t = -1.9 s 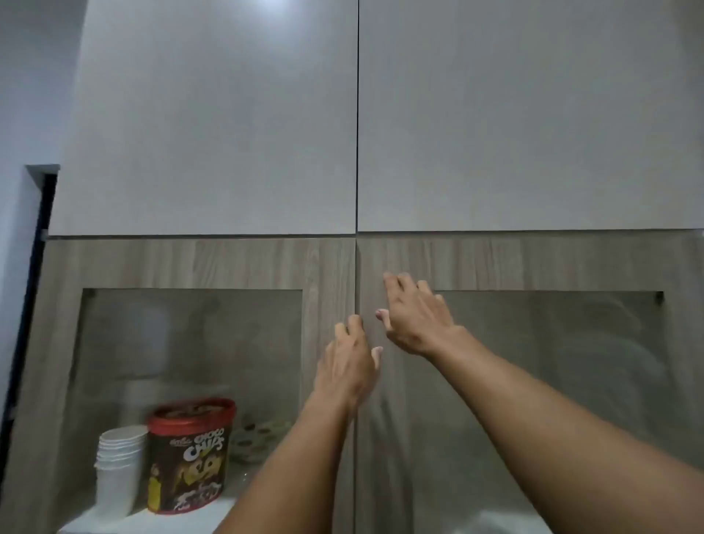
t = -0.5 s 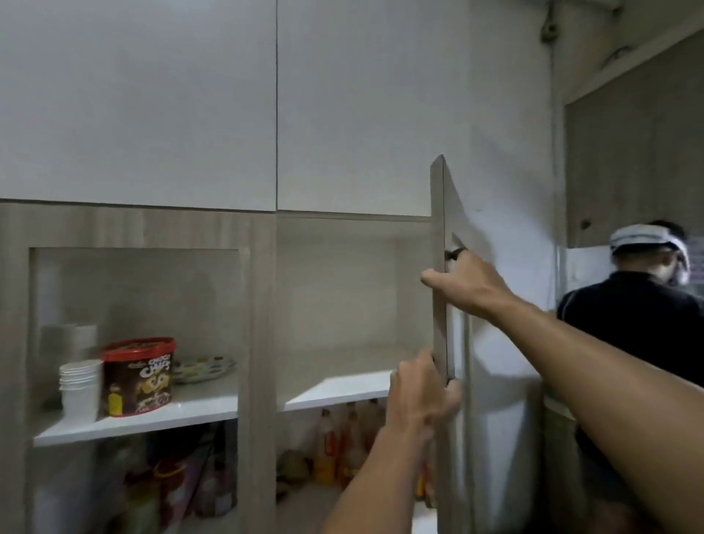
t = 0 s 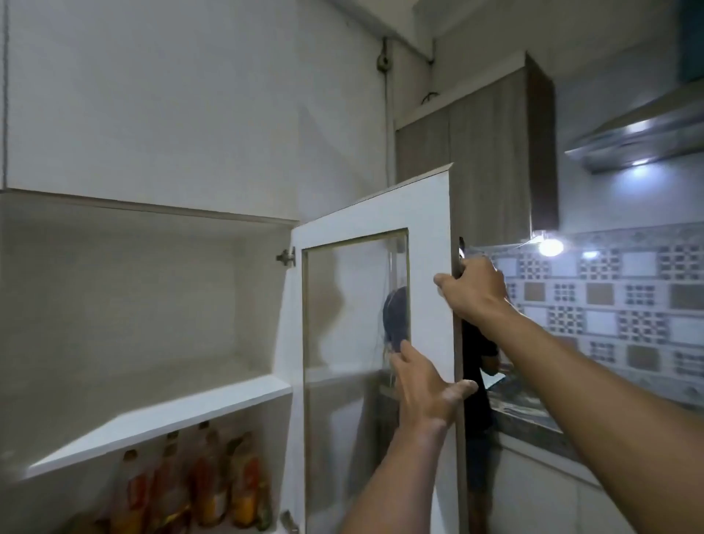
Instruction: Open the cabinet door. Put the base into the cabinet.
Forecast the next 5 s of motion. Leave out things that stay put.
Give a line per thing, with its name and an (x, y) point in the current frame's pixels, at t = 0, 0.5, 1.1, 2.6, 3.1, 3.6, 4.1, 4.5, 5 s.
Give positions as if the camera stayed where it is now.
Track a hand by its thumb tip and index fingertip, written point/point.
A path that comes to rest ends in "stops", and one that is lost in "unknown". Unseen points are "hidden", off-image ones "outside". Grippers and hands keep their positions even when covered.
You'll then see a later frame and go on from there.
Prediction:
glass-panel cabinet door: (371, 369) (399, 352) (403, 382) hidden hidden hidden hidden hidden hidden
left hand: (478, 379)/(407, 337) (525, 349)/(461, 324) (443, 354)/(414, 330) outside unknown
right hand: (437, 273)/(445, 281) (497, 271)/(501, 274) (455, 288)/(459, 263) outside outside outside outside outside outside

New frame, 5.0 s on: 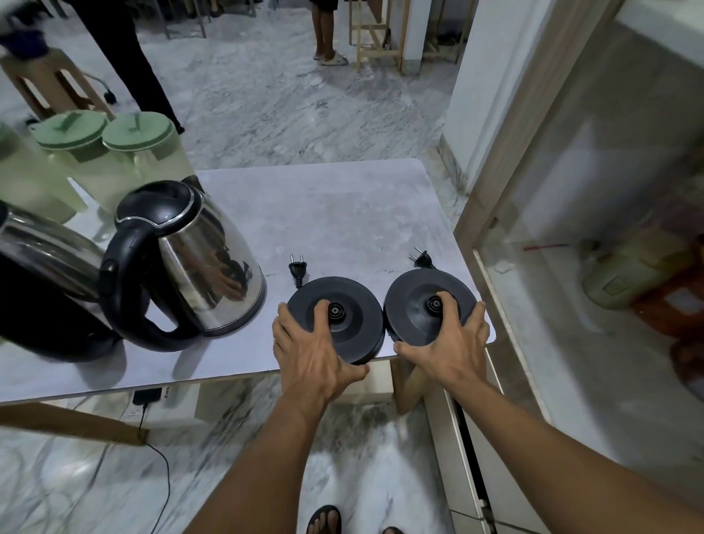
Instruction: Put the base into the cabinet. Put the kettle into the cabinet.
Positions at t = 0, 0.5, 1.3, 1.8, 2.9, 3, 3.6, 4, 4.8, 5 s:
round black kettle base: (336, 319) (340, 232) hidden hidden hidden hidden hidden hidden hidden hidden
round black kettle base: (430, 308) (468, 240) hidden hidden hidden hidden hidden hidden hidden hidden
left hand: (372, 363)/(325, 301) (373, 299)/(332, 208) unknown
right hand: (397, 343)/(440, 292) (418, 278)/(487, 215) unknown

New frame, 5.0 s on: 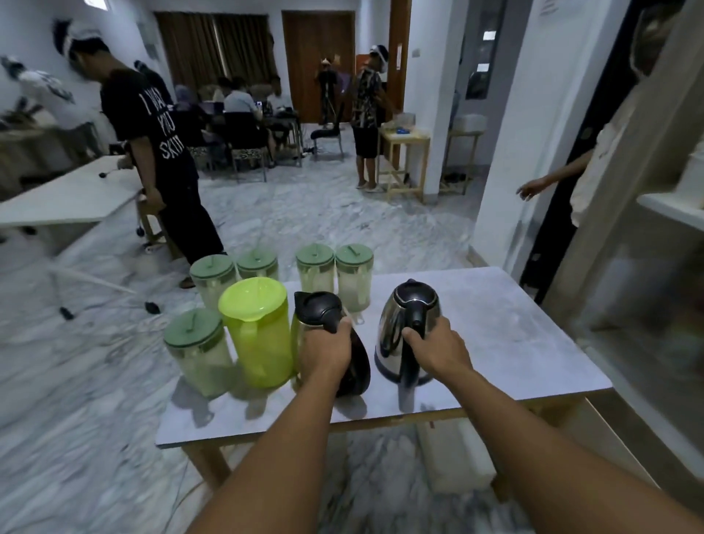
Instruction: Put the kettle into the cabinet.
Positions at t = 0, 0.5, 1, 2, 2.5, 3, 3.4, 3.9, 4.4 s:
steel kettle with black lid and handle: (328, 341) (330, 327) (358, 269) hidden hidden hidden hidden hidden hidden
steel kettle with black lid and handle: (408, 333) (409, 318) (445, 304) hidden hidden hidden hidden hidden hidden
left hand: (344, 315)/(325, 333) (340, 309)/(353, 336) (362, 238)/(377, 279) unknown
right hand: (405, 329)/(432, 328) (408, 302)/(403, 326) (468, 264)/(452, 302) unknown

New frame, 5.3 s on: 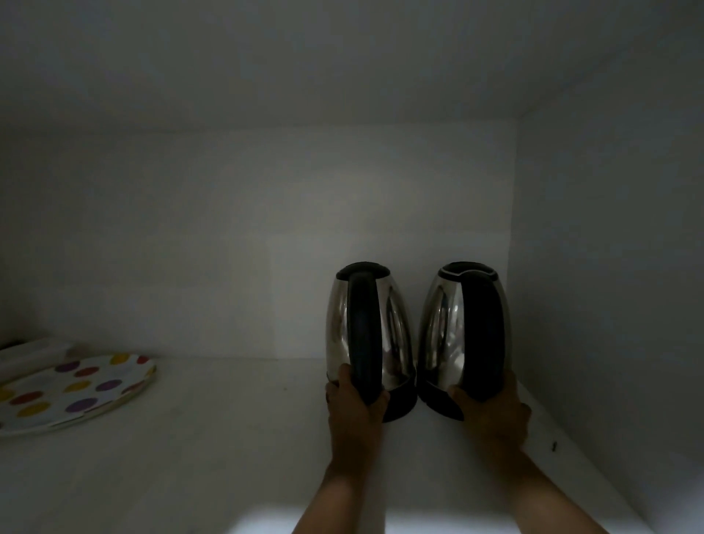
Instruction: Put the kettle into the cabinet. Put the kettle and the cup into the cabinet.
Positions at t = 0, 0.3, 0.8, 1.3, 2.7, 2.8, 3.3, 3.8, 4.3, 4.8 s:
left hand: (384, 396)/(360, 370) (386, 400)/(359, 370) (367, 467)/(340, 417) unknown
right hand: (451, 392)/(496, 372) (450, 400)/(496, 384) (453, 471)/(499, 428) outside unknown

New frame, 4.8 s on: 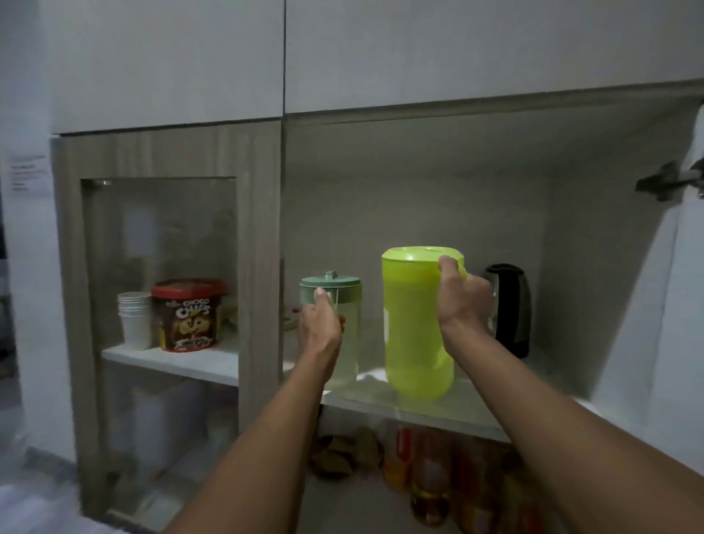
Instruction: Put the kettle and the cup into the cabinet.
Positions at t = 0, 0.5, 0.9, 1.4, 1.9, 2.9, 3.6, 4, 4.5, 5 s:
large lime-green pitcher: (421, 322) (385, 315) (377, 301) stops
small translucent jug with green lid: (331, 330) (331, 315) (326, 301) (331, 298) stops
left hand: (315, 290)/(336, 303) (322, 291)/(340, 305) (321, 284)/(331, 295) (327, 283)/(325, 301) (359, 312)/(337, 305) unknown
right hand: (448, 256)/(439, 288) (398, 264)/(394, 285) (378, 260)/(381, 280) (382, 263)/(383, 281) (374, 313)/(391, 315) unknown

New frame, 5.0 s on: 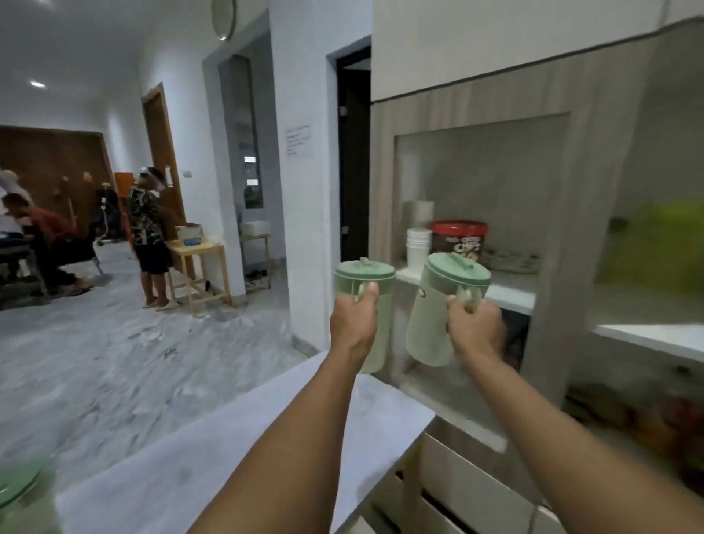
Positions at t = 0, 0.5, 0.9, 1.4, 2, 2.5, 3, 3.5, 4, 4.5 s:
small translucent jug with green lid: (364, 314) (671, 278) (686, 278) (646, 258) (646, 254) (652, 257) (652, 257) hidden hidden hidden
small translucent jug with green lid: (445, 308) outside outside outside outside outside outside hidden hidden hidden
left hand: (370, 283)/(377, 297) (681, 246)/(696, 267) (699, 250)/(691, 271) (663, 236)/(644, 255) (683, 256)/(641, 270) (688, 283)/(643, 290) (508, 276)/(472, 257) (99, 392)/(39, 371) outside outside
right hand: (454, 295)/(456, 307) outside outside outside outside outside (539, 293)/(543, 273) (160, 391)/(183, 347) (0, 527)/(45, 497) outside

